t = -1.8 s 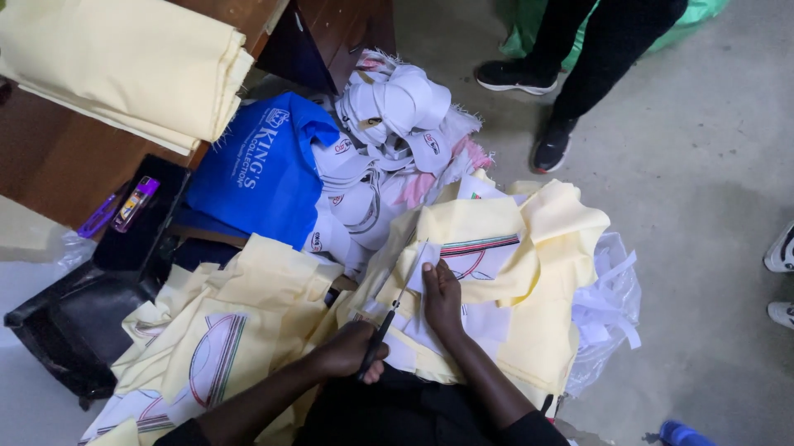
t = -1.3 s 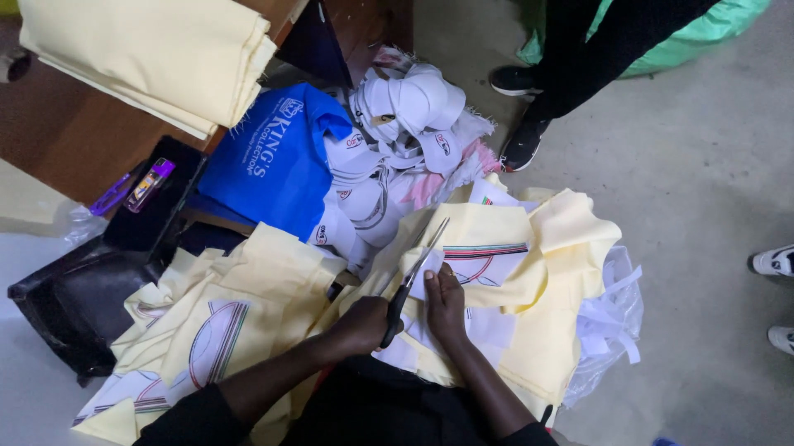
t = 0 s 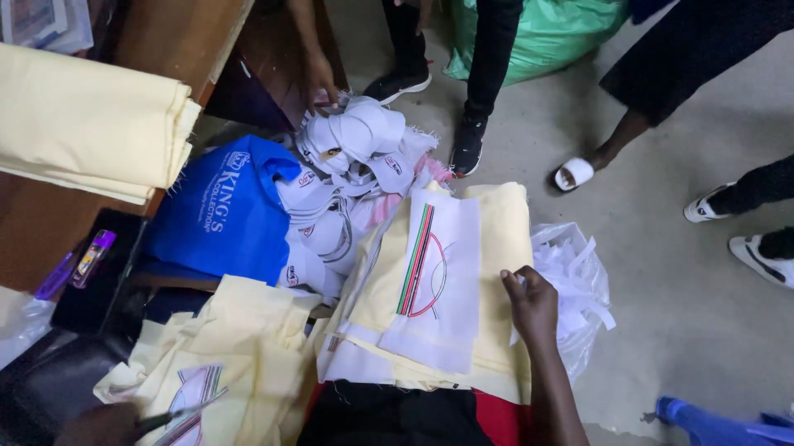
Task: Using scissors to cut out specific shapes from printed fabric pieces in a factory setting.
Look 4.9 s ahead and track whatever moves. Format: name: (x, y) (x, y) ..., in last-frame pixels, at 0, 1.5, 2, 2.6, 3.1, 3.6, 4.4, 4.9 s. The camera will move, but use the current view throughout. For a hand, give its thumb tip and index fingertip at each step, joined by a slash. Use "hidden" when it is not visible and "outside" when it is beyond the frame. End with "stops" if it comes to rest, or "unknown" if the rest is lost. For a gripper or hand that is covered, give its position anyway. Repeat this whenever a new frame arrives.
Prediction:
black-handled scissors: (174, 415) (347, 196) (368, 155) (369, 188) (467, 294) (456, 260) (347, 248) (370, 288)
yellow embroidered fabric piece: (440, 279) (458, 267) (445, 275) (445, 277) (440, 278) (482, 309) (455, 280) (455, 281)
left hand: (163, 400)/(167, 401) (341, 210)/(331, 204) (354, 189)/(355, 183) (395, 237)/(390, 223) (425, 315)/(431, 305) (482, 327)/(494, 309) (384, 299)/(372, 292) (383, 332)/(364, 327)
right hand: (504, 273)/(509, 284) (433, 265)/(412, 245) (430, 276)/(409, 254) (406, 249)/(398, 229) (417, 237)/(403, 262) (464, 246)/(491, 273) (393, 303)/(394, 321) (417, 296)/(411, 310)

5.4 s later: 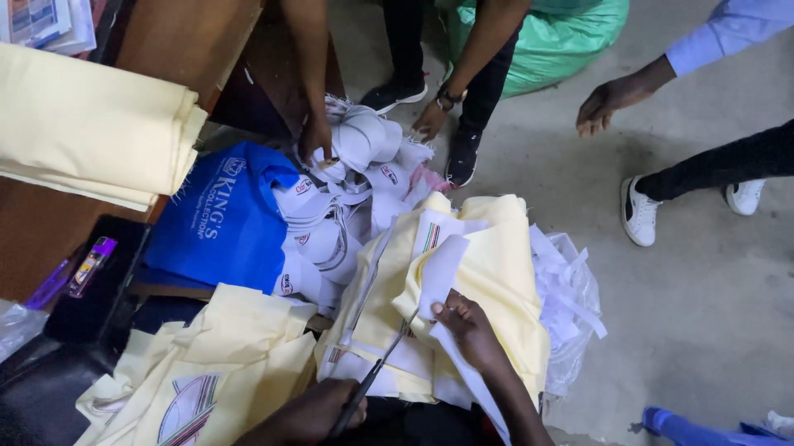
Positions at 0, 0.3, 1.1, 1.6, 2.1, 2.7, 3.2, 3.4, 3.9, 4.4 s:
black-handled scissors: (378, 364) (388, 348) (379, 333) (368, 355) (381, 379) (394, 373) (413, 379) (412, 393) (433, 361) (440, 356)
yellow embroidered fabric piece: (471, 297) (468, 305) (466, 303) (537, 286) (486, 269) (492, 282) (500, 288) (500, 290) (499, 282) (498, 281)
left hand: (364, 418)/(360, 417) (378, 396)/(371, 394) (345, 370)/(341, 355) (345, 402)/(334, 405) (351, 428)/(345, 433) (371, 424)/(362, 428) (383, 427)/(369, 425) (381, 427)/(379, 431) (412, 403)/(405, 399) (414, 391)/(406, 388)
right hand: (435, 305)/(430, 326) (420, 320)/(420, 338) (459, 343)/(437, 316) (653, 243)/(635, 262) (471, 309)/(467, 326) (496, 316)/(480, 320) (517, 332)/(495, 314) (524, 333)/(507, 326) (509, 341)/(490, 326) (504, 351)/(482, 339)

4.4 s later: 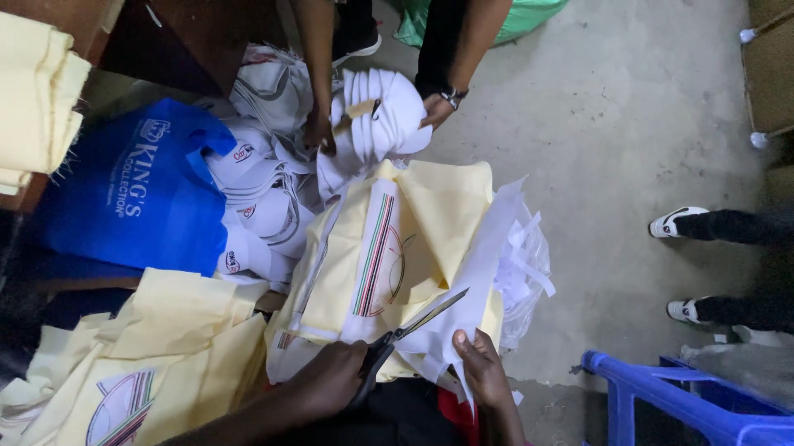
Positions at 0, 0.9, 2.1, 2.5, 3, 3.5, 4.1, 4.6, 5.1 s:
black-handled scissors: (396, 336) (388, 338) (398, 329) (410, 323) (413, 299) (443, 216) (420, 246) (342, 205) (406, 255)
yellow embroidered fabric piece: (453, 260) (446, 259) (424, 265) (425, 259) (426, 257) (430, 260) (451, 271) (446, 252) (451, 269)
large white backing offcut: hidden (469, 282) (464, 303) (452, 328) (429, 337) (458, 352) (513, 242) (506, 244) hidden
left hand: (369, 373)/(360, 371) (354, 380)/(350, 367) (364, 369)/(367, 365) (379, 362)/(378, 351) (394, 352)/(385, 336) (435, 257)/(427, 221) (423, 307)/(416, 286) (383, 275)/(374, 256) (443, 299)/(433, 288)
right hand: (459, 330)/(438, 317) (440, 324)/(433, 327) (449, 314)/(478, 351) (436, 334)/(434, 323) (418, 346)/(415, 330) (487, 306)/(492, 291) (523, 261)/(535, 263) (484, 266)/(497, 253) (507, 297)/(463, 318)

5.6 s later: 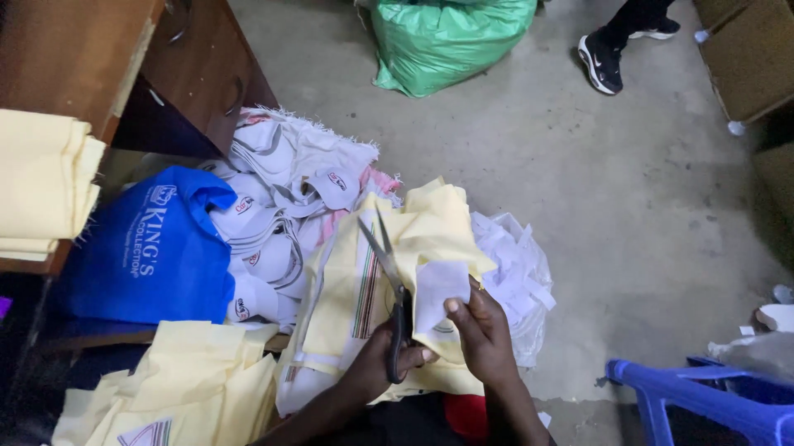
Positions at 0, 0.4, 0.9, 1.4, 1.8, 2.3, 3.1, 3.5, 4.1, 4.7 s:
black-handled scissors: (398, 286) (364, 376) (365, 354) (370, 337) (364, 311) (403, 298) (264, 324) (318, 302) (381, 233) (409, 261)
yellow embroidered fabric piece: (434, 279) (419, 275) (401, 279) (391, 273) (390, 273) (408, 280) hidden hidden hidden hidden
yellow embroidered fabric piece: hidden hidden hidden hidden hidden hidden (409, 289) (409, 289) (416, 291) (426, 301)
small white backing offcut: (442, 291) (422, 290) (410, 297) (405, 311) (404, 312) (521, 301) (507, 280) hidden hidden hidden
left hand: (437, 354)/(439, 319) (342, 428)/(339, 436) (356, 406)/(348, 405) (365, 381)/(363, 381) (360, 354)/(356, 355) (380, 311)/(377, 293) (266, 371)/(253, 370) (319, 332)/(312, 326) (379, 263)/(372, 260) (386, 292)/(380, 268)
right hand: (449, 301)/(438, 302) (432, 302)/(424, 299) (417, 309)/(409, 294) (407, 325)/(397, 306) (410, 327)/(402, 307) (514, 311)/(516, 297) (511, 284)/(517, 279) (495, 283)/(492, 278) (401, 278)/(422, 274) (476, 277)/(473, 276)

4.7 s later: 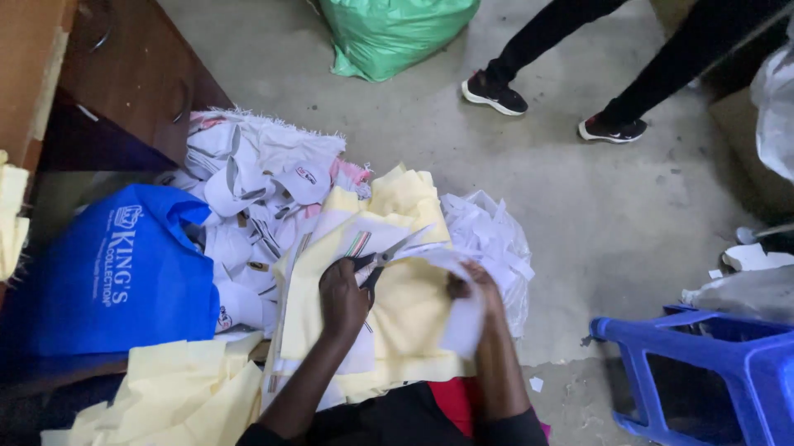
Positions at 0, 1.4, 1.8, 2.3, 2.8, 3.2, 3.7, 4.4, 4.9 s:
black-handled scissors: (382, 259) (327, 239) (26, 266) (327, 291) (280, 306) (315, 307) (357, 275) (316, 350) (323, 300)
yellow embroidered fabric piece: (403, 297) (382, 286) (380, 288) (375, 295) (373, 287) (372, 284) (405, 290) (402, 284) (395, 283)
white backing strip: (457, 291) (363, 237) (136, 263) (459, 274) hidden hidden hidden hidden hidden
left hand: (363, 293)/(354, 270) (341, 263)/(335, 255) (205, 306)/(178, 307) (332, 332)/(322, 322) (323, 340)/(312, 347) (352, 338)/(346, 334) (376, 337)/(381, 312) (341, 390)/(338, 395) (369, 340)/(365, 339)
right hand: (452, 266)/(449, 265) (364, 295)/(349, 270) (364, 287)/(354, 264) (444, 274)/(441, 263) (354, 362)/(344, 332) (359, 284)/(365, 302) (360, 358)/(373, 327) (333, 287)/(340, 303) (368, 304)/(386, 324)

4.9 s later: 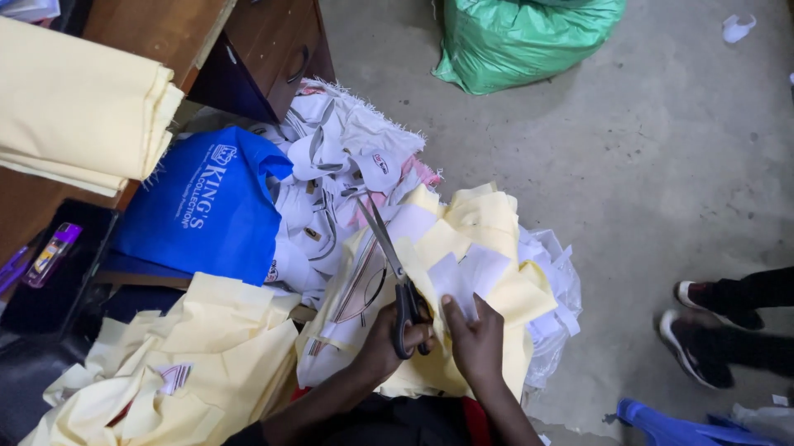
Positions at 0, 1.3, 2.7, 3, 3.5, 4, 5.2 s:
black-handled scissors: (402, 278) (354, 359) (356, 309) (341, 299) (447, 202) (407, 129) (379, 280)
yellow embroidered fabric piece: (478, 285) (464, 282) (432, 280) (433, 279) (440, 288) (440, 269) (459, 294)
left hand: (434, 330)/(430, 327) (336, 410)/(334, 426) (360, 358)/(352, 352) (349, 342)/(344, 345) (429, 231)/(436, 226) (413, 173)/(410, 162) (387, 326)/(379, 316)
right hand: (445, 295)/(454, 321) (407, 261)/(396, 257) (374, 304)/(365, 310) (373, 304)/(368, 293) (406, 356)/(406, 368) (399, 345)/(406, 310) (389, 317)/(397, 333)

